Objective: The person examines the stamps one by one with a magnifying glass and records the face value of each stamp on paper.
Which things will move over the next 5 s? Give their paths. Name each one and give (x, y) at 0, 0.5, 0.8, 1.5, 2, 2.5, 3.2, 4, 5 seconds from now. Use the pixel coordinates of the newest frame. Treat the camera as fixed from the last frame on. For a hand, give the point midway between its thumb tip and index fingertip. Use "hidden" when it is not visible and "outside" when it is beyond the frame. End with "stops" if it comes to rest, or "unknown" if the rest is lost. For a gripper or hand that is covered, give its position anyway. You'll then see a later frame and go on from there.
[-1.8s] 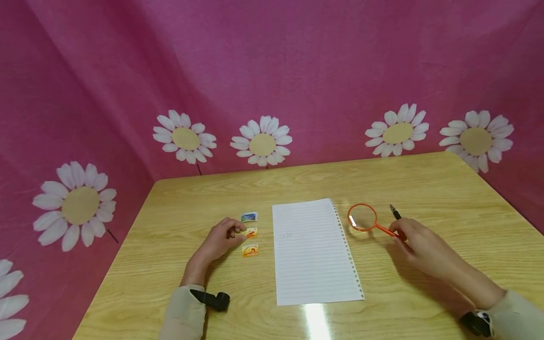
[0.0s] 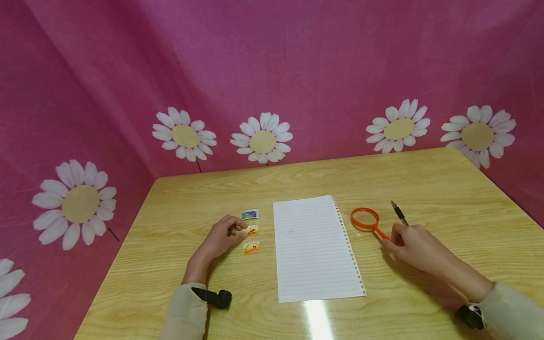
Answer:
black ballpoint pen: (403, 219) (403, 219) (403, 219) (403, 219) (403, 219) (424, 234) (420, 233) (422, 229) (418, 229)
left hand: (251, 229) (251, 229) (251, 229) (248, 227) (246, 239) (257, 256) (280, 270) (282, 274) (282, 274)
right hand: (386, 240) (381, 249) (380, 250) (382, 239) (391, 225) (395, 213) (394, 210) (395, 207) (399, 211)

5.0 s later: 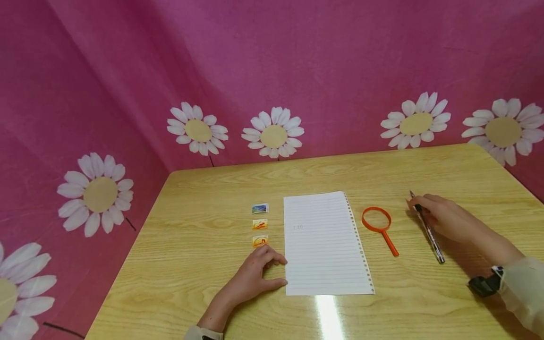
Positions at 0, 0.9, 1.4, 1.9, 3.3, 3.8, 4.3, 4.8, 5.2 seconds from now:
black ballpoint pen: (428, 229) (448, 194) (451, 201) (442, 204) (375, 210) (359, 210) (346, 210) (343, 210) (342, 211)
right hand: (413, 210) (417, 194) (414, 199) (404, 202) (349, 213) (337, 214) (329, 216) stops

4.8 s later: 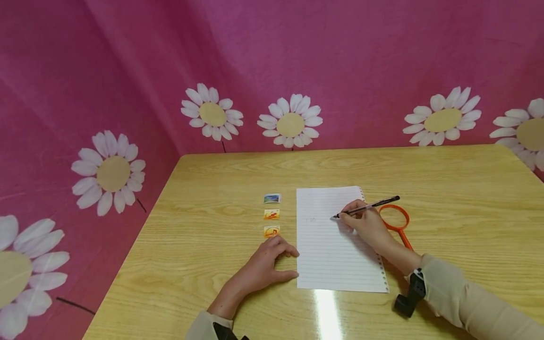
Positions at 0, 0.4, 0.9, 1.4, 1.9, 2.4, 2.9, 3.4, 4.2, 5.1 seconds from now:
black ballpoint pen: (366, 208) (365, 208) (364, 210) (365, 210) (366, 210) (367, 210) (367, 210) (367, 210) (371, 211) (377, 213)

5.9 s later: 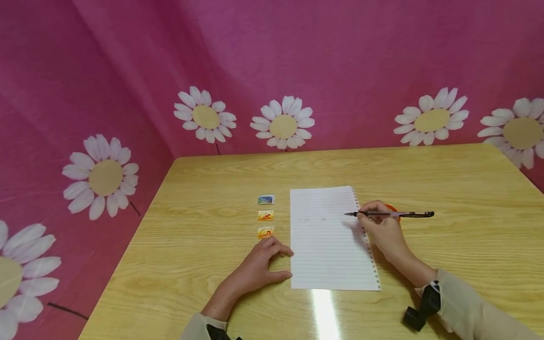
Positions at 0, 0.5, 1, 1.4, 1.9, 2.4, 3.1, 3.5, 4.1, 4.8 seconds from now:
black ballpoint pen: (389, 214) (423, 215) (448, 216) (470, 219) (486, 221) (488, 217) (454, 224) (453, 225) (433, 232) (431, 236)
right hand: (357, 211) (375, 208) (392, 208) (407, 209) (422, 210) (425, 209) (431, 200) (426, 202) (410, 209) (404, 214)

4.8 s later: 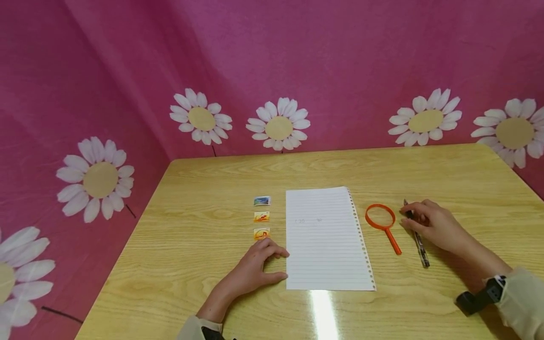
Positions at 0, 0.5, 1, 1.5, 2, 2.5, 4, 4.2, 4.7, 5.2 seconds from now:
orange magnifying glass: (383, 222) (383, 222) (383, 222) (383, 222) (383, 222) (384, 223) (384, 220) (385, 217) (379, 208) (366, 206)
black ballpoint pen: (416, 235) (403, 206) stops
left hand: (291, 262) (288, 254) (266, 230) (256, 213) (257, 201) (261, 199) stops
right hand: (399, 214) (398, 216) (391, 224) (390, 227) (394, 231) (394, 235) (399, 232) (399, 228) (394, 220) (382, 219)

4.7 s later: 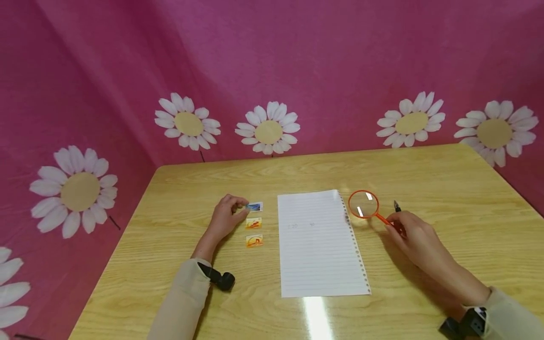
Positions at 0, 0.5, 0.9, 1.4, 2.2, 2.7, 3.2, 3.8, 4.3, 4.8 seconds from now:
orange magnifying glass: (371, 210) (358, 208) (342, 208) (328, 211) (304, 211) (290, 211) (277, 212) (266, 213) stops
right hand: (385, 222) (373, 221) (360, 220) (345, 220) (323, 218) (310, 218) (298, 217) (288, 218) stops

